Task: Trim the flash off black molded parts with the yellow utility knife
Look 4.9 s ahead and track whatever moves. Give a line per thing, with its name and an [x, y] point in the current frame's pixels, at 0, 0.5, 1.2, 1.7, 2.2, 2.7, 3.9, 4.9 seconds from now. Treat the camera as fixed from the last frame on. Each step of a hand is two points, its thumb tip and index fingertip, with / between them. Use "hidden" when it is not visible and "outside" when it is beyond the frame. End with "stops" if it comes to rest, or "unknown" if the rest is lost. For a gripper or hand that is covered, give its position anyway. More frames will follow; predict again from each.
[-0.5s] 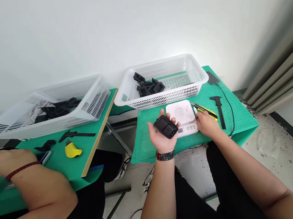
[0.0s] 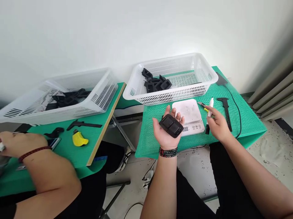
black molded plastic part: [171, 125] [173, 124] [179, 124] [180, 125] [180, 125] [178, 124] [170, 126] [180, 124]
white marker with black cap: [209, 116] [212, 134] [211, 129] [209, 129] [211, 129] [213, 133] [214, 140] [212, 140]
left hand: [152, 117]/[168, 106] [157, 114]/[171, 106] [163, 112]/[178, 109] [165, 112]/[180, 109] [165, 112]/[180, 109] [162, 113]/[175, 108] [155, 117]/[164, 117] [162, 115]/[173, 120]
right hand: [208, 117]/[203, 107] [201, 130]/[196, 124] [199, 128]/[195, 125] [198, 128]/[193, 125] [199, 127]/[195, 124] [199, 132]/[197, 132] [198, 136]/[195, 139] [198, 140]/[193, 138]

